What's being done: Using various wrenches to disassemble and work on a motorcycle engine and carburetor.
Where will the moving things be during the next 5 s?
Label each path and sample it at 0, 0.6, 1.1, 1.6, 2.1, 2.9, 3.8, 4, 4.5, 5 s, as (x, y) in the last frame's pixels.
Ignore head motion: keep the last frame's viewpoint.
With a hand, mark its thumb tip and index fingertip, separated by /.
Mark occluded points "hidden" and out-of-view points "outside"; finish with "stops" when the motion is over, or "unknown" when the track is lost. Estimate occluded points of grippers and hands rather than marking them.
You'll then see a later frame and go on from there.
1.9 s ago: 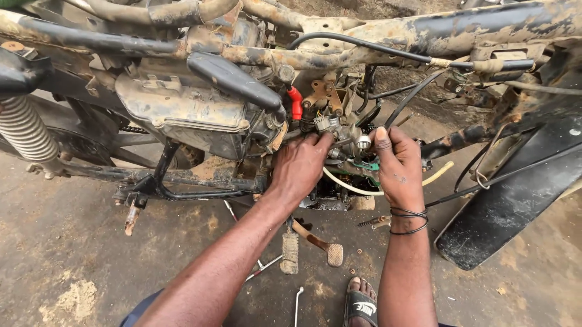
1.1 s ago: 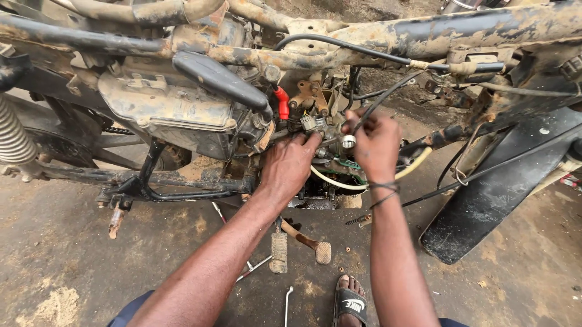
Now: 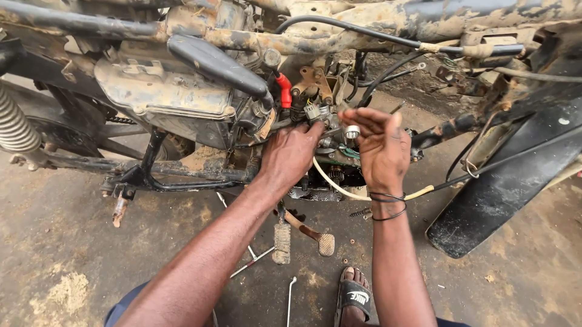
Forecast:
long silver ring wrench: (329, 134) (329, 145) (328, 143) (329, 151) (326, 139) (328, 144) (309, 140) (308, 144) (308, 142) (308, 137)
left hand: (301, 139)/(316, 127) (315, 146)/(319, 141) (319, 145)/(325, 139) (317, 145)/(318, 146) (314, 144)/(318, 136) (315, 149)/(320, 136) (250, 220)/(258, 200) (283, 284)/(279, 251) (292, 209)/(285, 162) (295, 206)/(304, 161)
right hand: (391, 112)/(359, 112) (435, 140)/(365, 106) (401, 156)/(333, 119) (418, 150)/(370, 110) (347, 126)/(320, 106) (361, 130)/(321, 113) (348, 119)/(335, 132) (350, 123)/(339, 133) (356, 119)/(341, 130) (343, 116)/(322, 119)

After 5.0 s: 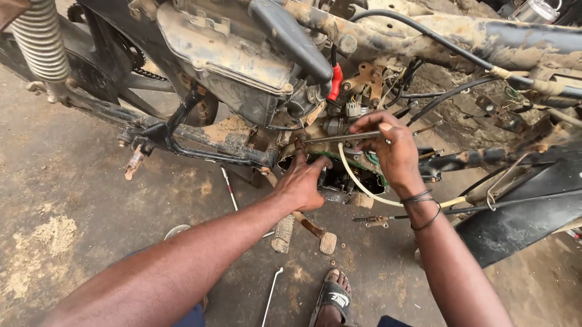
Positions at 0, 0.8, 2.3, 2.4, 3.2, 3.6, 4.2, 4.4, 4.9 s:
long silver ring wrench: (344, 138) (344, 141) (358, 145) (359, 145) (356, 143) (355, 143) (350, 142) stops
left hand: (309, 202)/(327, 161) (312, 206)/(326, 180) (323, 198)/(327, 166) (320, 200)/(325, 169) (317, 208)/(325, 165) (318, 213)/(309, 183) (312, 243)/(315, 216) (310, 248)/(314, 220) (313, 287)/(318, 262)
right hand: (385, 126)/(362, 124) (386, 114)/(365, 143) (377, 123)/(371, 153) (377, 124)/(371, 153) (381, 121)/(372, 152) (384, 120)/(378, 151) (387, 119)/(378, 150) (387, 118)/(381, 149) (391, 118)/(381, 145)

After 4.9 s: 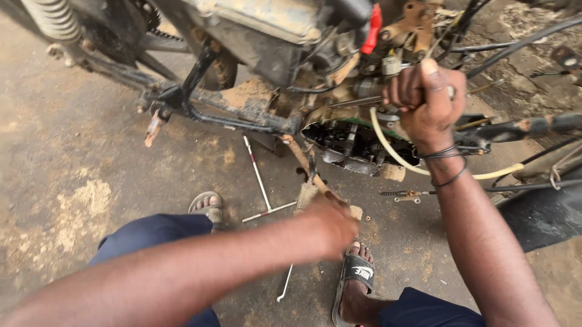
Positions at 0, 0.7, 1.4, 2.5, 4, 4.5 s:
left hand: (333, 257)/(339, 231) (320, 184)/(323, 173) (332, 120)/(330, 130) (326, 119)/(333, 128) (329, 119)/(336, 129) (331, 120)/(328, 129)
right hand: (437, 67)/(420, 103) (438, 65)/(421, 100) (433, 56)/(415, 95) stops

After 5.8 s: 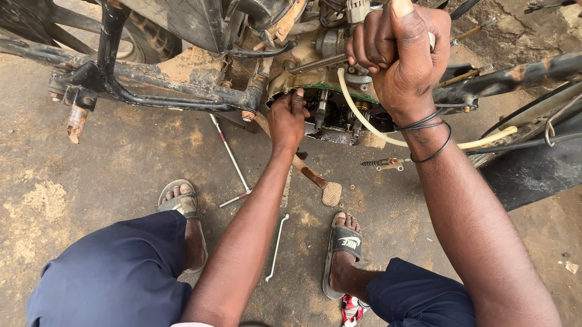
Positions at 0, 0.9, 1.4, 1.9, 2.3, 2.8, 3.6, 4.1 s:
left hand: (302, 92)/(305, 103) (306, 91)/(306, 102) (307, 94)/(297, 99) (298, 90)/(309, 101) (310, 103)/(309, 111) (299, 91)/(311, 101) (306, 91)/(310, 104) (307, 91)/(306, 107)

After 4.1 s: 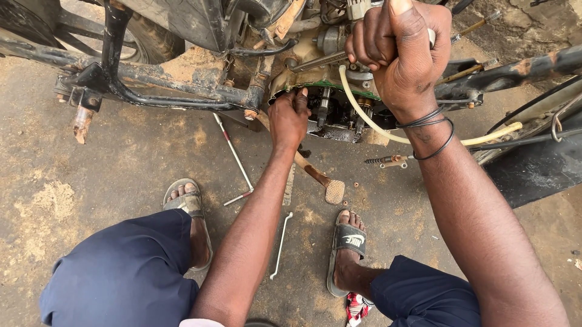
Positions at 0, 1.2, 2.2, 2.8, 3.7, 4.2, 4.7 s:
left hand: (305, 90)/(305, 105) (305, 94)/(299, 99) (304, 91)/(302, 105) (302, 89)/(310, 100) (300, 91)/(308, 102) (298, 104)/(305, 104) (289, 85)/(291, 84)
right hand: (407, 10)/(389, 58) (405, 10)/(389, 56) (407, 8)/(390, 57) (407, 6)/(389, 56) (403, 13)/(388, 65) (371, 53)/(371, 43) unknown

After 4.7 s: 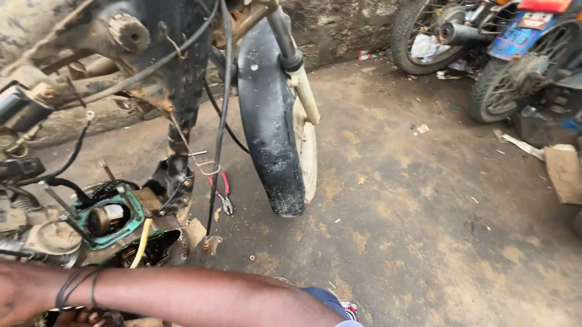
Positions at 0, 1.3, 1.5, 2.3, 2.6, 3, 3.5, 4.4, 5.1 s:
left hand: (94, 288)/(101, 281) (73, 301)/(94, 297) (74, 300)/(94, 298) (72, 299)/(89, 299) (83, 295)/(94, 302) (81, 296)/(93, 307) (68, 298)/(90, 301) (67, 300)/(87, 295) (68, 298)/(87, 295)

